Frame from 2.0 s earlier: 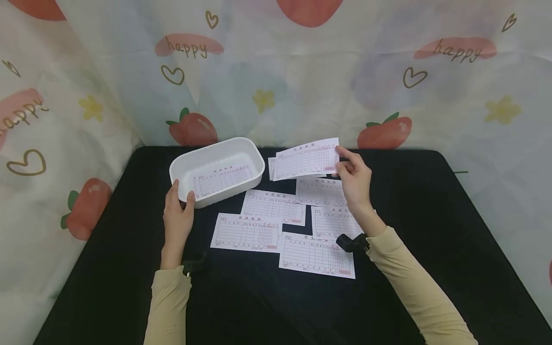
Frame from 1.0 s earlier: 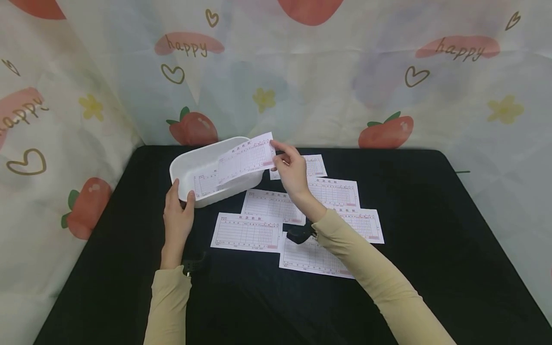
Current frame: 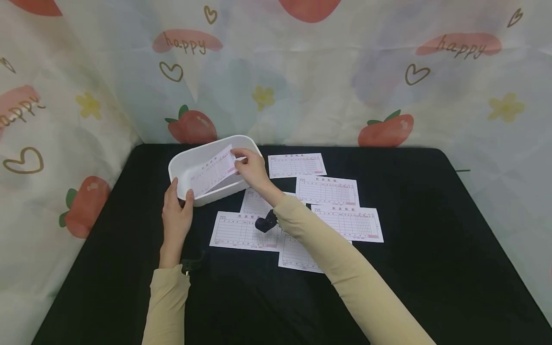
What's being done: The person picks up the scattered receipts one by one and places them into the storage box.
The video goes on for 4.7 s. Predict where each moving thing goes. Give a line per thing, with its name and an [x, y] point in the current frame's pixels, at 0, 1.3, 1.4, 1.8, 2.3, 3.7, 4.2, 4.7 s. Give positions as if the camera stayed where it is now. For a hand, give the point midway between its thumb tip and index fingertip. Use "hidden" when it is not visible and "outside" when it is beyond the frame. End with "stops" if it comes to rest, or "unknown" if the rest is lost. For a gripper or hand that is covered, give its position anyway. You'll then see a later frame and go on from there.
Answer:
right hand: [245, 156] [279, 153] [284, 153] [299, 153] [312, 152] [322, 157] stops

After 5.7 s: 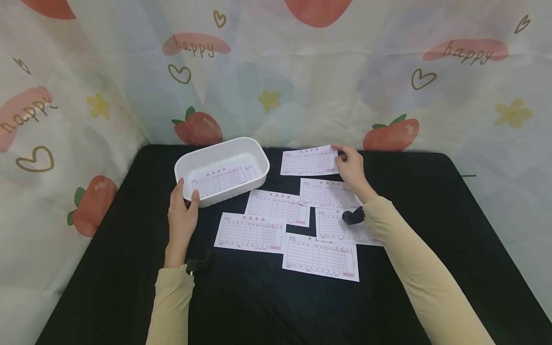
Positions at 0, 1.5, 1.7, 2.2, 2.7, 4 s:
white receipt with red print: [310, 161] [310, 155] [309, 151] [293, 150] [270, 158] [236, 164]
right hand: [344, 151] [351, 145] [350, 142] [334, 141] [311, 146] [271, 148]

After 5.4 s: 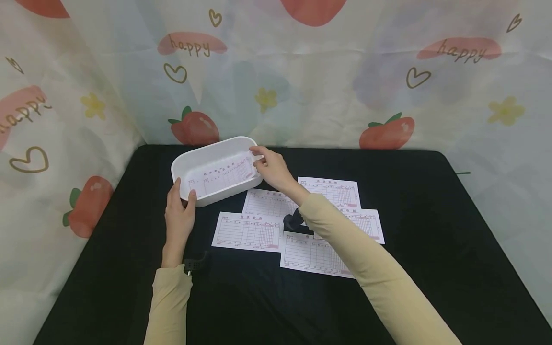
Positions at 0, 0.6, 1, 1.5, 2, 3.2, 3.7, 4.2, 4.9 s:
right hand: [264, 155] [280, 159] [293, 164] [311, 173] [329, 182] [358, 189] [358, 190] [359, 189] [369, 172]

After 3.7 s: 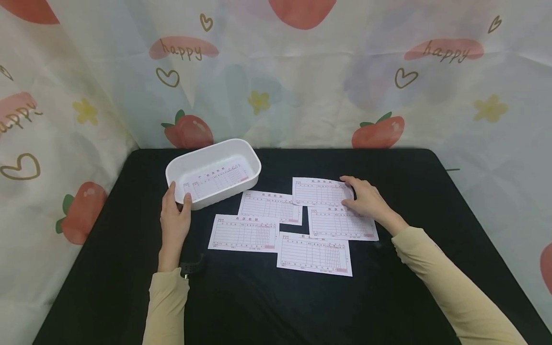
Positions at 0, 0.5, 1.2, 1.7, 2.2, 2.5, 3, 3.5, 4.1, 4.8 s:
white receipt with red print: [323, 192] [323, 190] [326, 184] [320, 177] [299, 161] [275, 160] [240, 158] [220, 163] [209, 175] [215, 180]
right hand: [351, 189] [352, 188] [361, 171] [358, 162] [339, 149] [313, 145] [278, 142] [254, 145] [239, 154] [250, 155]

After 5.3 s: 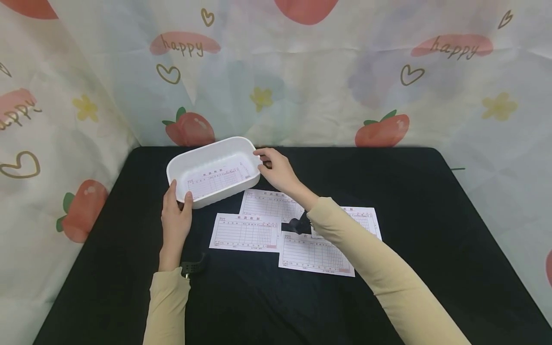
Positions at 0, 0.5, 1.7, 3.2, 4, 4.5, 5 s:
white receipt with red print: [362, 219] [362, 219] [362, 219] [362, 219] [351, 224] [350, 219] [350, 212]
right hand: [266, 159] [290, 173] [356, 207] [379, 220] [377, 218] [381, 213] [383, 196]

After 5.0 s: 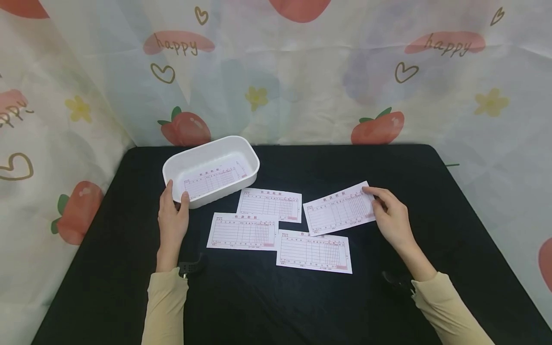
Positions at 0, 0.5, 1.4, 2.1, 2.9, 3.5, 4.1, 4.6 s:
white receipt with red print: [340, 208] [330, 195] [271, 179] [227, 163] [211, 168] [212, 171] [214, 177] [214, 177]
right hand: [379, 194] [371, 182] [312, 165] [267, 149] [242, 149] [244, 150] [257, 151] [272, 157]

